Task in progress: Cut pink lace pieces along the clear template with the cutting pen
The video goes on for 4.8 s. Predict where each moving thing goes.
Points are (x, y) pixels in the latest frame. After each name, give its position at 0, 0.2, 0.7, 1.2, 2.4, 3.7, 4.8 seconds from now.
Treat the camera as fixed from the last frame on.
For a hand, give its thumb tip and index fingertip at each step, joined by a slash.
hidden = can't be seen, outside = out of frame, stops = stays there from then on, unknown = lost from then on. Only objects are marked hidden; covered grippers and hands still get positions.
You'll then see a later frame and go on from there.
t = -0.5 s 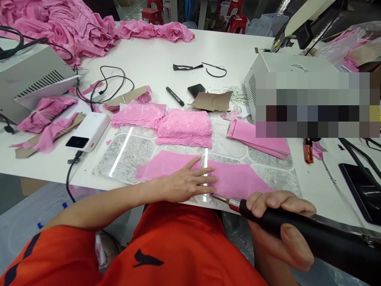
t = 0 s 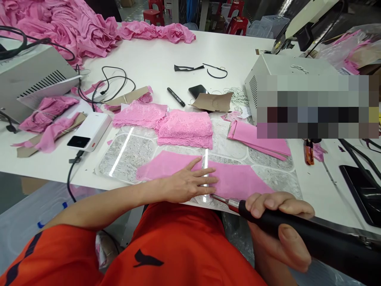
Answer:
black cutting pen with metal tip: (302, 231) (300, 231) (282, 221) (277, 213) (285, 217) (244, 201) hidden
left hand: (200, 190)/(214, 193) (200, 189)/(215, 191) (178, 189)/(190, 184) (180, 196)/(192, 187) (184, 202)/(198, 189) (140, 179)/(155, 171) (128, 180)/(147, 182)
right hand: (282, 223)/(284, 212) (280, 223)/(284, 213) (272, 219)/(273, 203) (262, 210)/(265, 197) (261, 206)/(263, 194) (245, 202)/(248, 189) unknown

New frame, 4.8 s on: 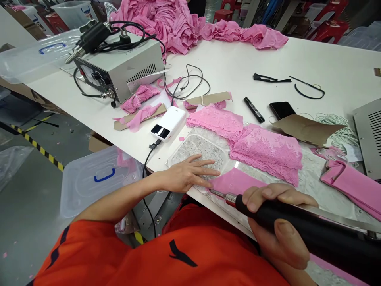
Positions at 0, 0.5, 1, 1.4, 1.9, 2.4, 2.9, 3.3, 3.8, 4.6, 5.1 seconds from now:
black cutting pen with metal tip: hidden hidden (297, 223) (313, 232) (363, 212) (349, 203) (345, 207) (332, 205) (320, 203) (306, 205) (304, 209)
left hand: (194, 179)/(212, 189) (195, 179)/(211, 189) (196, 180)/(212, 190) (195, 179)/(212, 189) (217, 190)/(229, 187) (217, 192)/(229, 188) (203, 195)/(217, 191) (202, 196)/(214, 193) (199, 196)/(210, 195) (197, 196)/(210, 195) (193, 196)/(209, 195)

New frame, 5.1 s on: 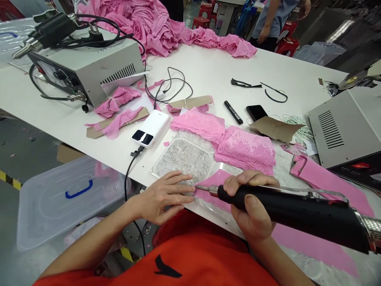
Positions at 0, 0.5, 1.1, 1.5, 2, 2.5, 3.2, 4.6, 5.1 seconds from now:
black cutting pen with metal tip: (281, 209) (319, 207) (345, 206) (342, 201) (367, 211) outside outside outside outside
left hand: (181, 204)/(197, 202) (182, 200)/(199, 199) (207, 189)/(219, 183) (207, 189)/(218, 182) (206, 189)/(219, 184) (204, 188)/(221, 184) (203, 187)/(219, 183) (261, 205)/(266, 199) (261, 207)/(266, 199)
right hand: (246, 192)/(252, 187) (279, 187)/(286, 182) (300, 182)/(309, 180) (296, 179)/(305, 178) (316, 187)/(326, 185) (360, 197)/(371, 194) (341, 194)/(350, 194) (365, 206)/(375, 204) (365, 204)/(377, 205)

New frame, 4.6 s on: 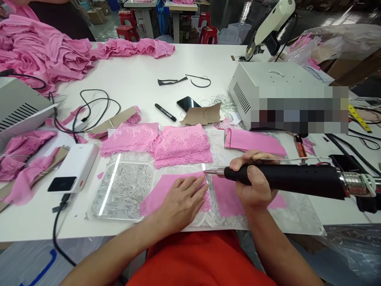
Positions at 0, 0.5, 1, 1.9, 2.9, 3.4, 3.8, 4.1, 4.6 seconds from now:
black cutting pen with metal tip: (283, 178) (284, 178) (295, 188) (302, 195) (313, 212) (311, 191) (305, 187) (321, 191) (317, 195)
left hand: (204, 196)/(208, 187) (204, 198)/(208, 187) (203, 219)/(208, 211) (205, 225)/(210, 214) (205, 227)/(211, 215) (223, 212)/(223, 199) (227, 213)/(226, 197) (227, 224)/(227, 208) (226, 230)/(227, 214)
right hand: (249, 167)/(255, 162) (246, 167)/(253, 164) (262, 181)/(264, 173) (265, 188)/(268, 180) (270, 204)/(270, 195) (273, 178)/(279, 171) (265, 175)/(271, 171) (283, 181)/(285, 173) (280, 187)/(281, 181)

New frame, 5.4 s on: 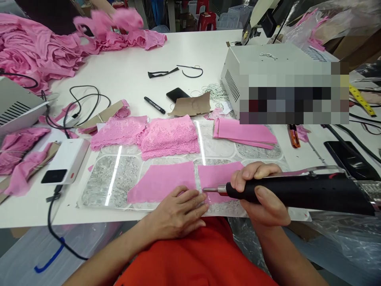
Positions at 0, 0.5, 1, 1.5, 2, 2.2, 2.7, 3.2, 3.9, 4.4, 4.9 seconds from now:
black cutting pen with metal tip: (293, 192) (351, 186) (309, 179) (309, 176) (325, 180) (324, 178) (351, 184) (349, 182) (373, 191) (380, 199) outside
left hand: (207, 222)/(209, 207) (200, 189)/(205, 179) (201, 187)/(205, 179) (200, 187)/(204, 179) (199, 186)/(205, 179) (198, 186)/(205, 179) (199, 186)/(206, 176) stops
right hand: (255, 188)/(257, 179) (312, 171)/(319, 163) (272, 166)/(278, 159) (275, 162)/(282, 157) (284, 165)/(290, 160) (288, 164)/(294, 160) (313, 166)/(321, 161) (312, 164)/(321, 161) (331, 170)/(338, 166) (335, 177)/(342, 173) (349, 183)/(358, 178)

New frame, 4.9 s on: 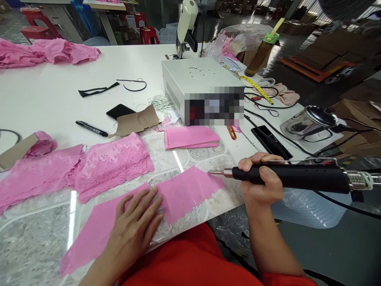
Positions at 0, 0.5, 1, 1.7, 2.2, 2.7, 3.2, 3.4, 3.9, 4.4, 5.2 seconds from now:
black cutting pen with metal tip: (289, 176) (288, 179) (303, 182) (328, 191) (287, 196) (252, 200) stops
pink lace piece: (107, 226) (107, 226) (107, 226) (107, 226) (107, 226) (107, 226) (117, 237) (116, 238) (101, 239) (27, 195) (22, 194)
pink lace piece: (186, 192) (186, 192) (186, 192) (186, 192) (186, 192) (130, 221) (118, 231) (117, 232) (101, 235) (22, 192) (20, 191)
left hand: (158, 212)/(163, 198) (157, 211)/(164, 197) (156, 211)/(163, 197) (161, 219)/(170, 208) (220, 187)/(222, 186) (103, 215)/(106, 212) (71, 266)/(88, 246) (69, 277)/(83, 259) (52, 260)/(58, 263) outside (90, 187)/(91, 189)
right hand: (259, 169)/(262, 163) (260, 171)/(264, 167) (271, 173)/(274, 169) (292, 178)/(296, 172) unknown

